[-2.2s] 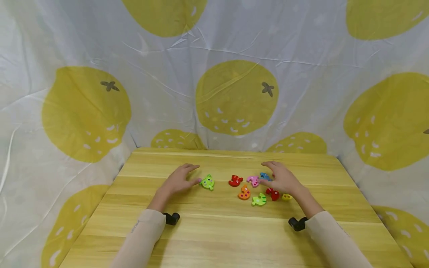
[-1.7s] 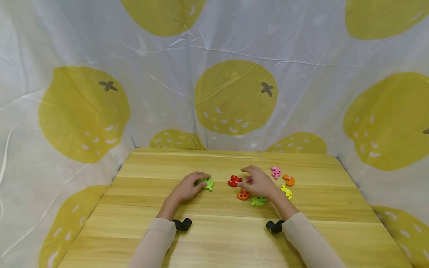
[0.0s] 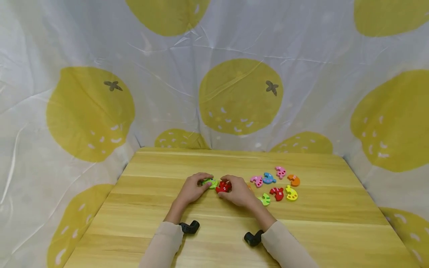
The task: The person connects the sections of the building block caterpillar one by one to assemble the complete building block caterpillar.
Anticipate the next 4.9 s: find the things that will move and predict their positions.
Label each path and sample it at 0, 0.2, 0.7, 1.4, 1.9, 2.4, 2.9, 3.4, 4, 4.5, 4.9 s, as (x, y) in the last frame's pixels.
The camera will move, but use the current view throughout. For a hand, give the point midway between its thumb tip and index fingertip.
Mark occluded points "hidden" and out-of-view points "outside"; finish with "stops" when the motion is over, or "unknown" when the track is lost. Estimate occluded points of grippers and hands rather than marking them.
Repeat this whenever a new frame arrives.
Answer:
orange caterpillar segment block: (250, 188) (250, 188) (250, 188) (250, 188) (250, 188) (248, 193) (247, 191) (242, 187) (227, 190) stops
right hand: (215, 187) (213, 188) (214, 188) (216, 189) (235, 188) (242, 193) (240, 191) (235, 188) (220, 190) stops

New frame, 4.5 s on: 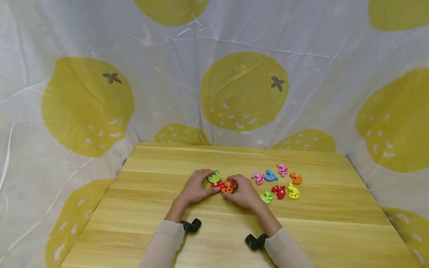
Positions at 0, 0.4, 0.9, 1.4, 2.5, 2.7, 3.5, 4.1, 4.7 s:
pink caterpillar segment block: (258, 178) (258, 178) (258, 178) (258, 178) (254, 179) (250, 178) (230, 181) stops
right hand: (220, 188) (220, 189) (228, 186) (249, 178) (247, 179) (243, 179) (225, 183) stops

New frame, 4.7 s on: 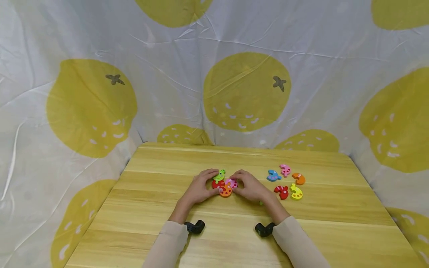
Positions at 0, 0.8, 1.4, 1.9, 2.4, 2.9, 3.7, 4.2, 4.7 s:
green caterpillar segment block: (261, 203) (261, 203) (268, 198) (265, 196) (264, 194) (257, 183) (241, 177) stops
right hand: (227, 185) (247, 181) (264, 195) (262, 194) (258, 195) (251, 185) (235, 179) stops

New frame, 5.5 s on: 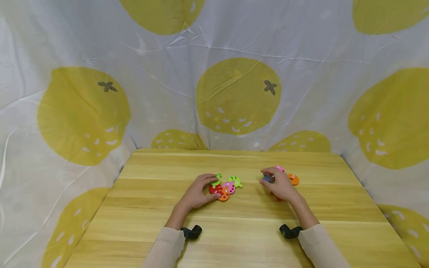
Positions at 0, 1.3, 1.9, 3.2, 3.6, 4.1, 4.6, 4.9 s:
blue caterpillar segment block: (268, 178) (265, 179) (256, 180) (242, 187) stops
right hand: (257, 177) (260, 180) (249, 183) (236, 189) (238, 186) (257, 186) (282, 190) (286, 194)

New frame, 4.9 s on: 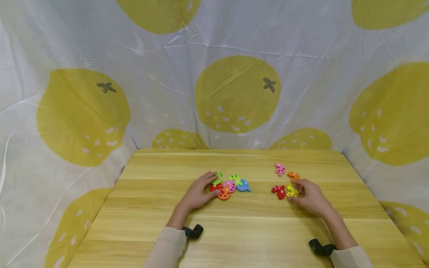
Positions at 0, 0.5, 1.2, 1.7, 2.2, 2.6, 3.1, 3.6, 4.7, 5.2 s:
yellow caterpillar segment block: (292, 191) (293, 193) (281, 184) (262, 181) (252, 187) (250, 189) stops
right hand: (287, 192) (287, 193) (275, 184) (257, 182) (246, 188) (243, 190) (244, 189) (264, 187) (273, 192) (271, 189)

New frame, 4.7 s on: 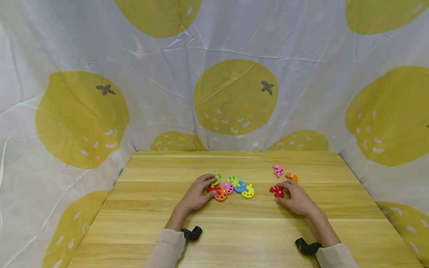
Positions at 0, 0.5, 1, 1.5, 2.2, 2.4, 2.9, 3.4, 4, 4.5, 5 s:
red caterpillar segment block: (277, 191) (274, 189) (263, 183) (254, 182) (252, 184) stops
pink caterpillar segment block: (278, 170) (278, 170) (278, 170) (278, 170) (278, 170) (278, 170) (278, 170) (278, 172) (277, 171) (274, 175) (270, 176)
right hand: (272, 193) (270, 191) (259, 185) (249, 184) (249, 186) (249, 186) (255, 184) (270, 173) (272, 172) (269, 176) (266, 178)

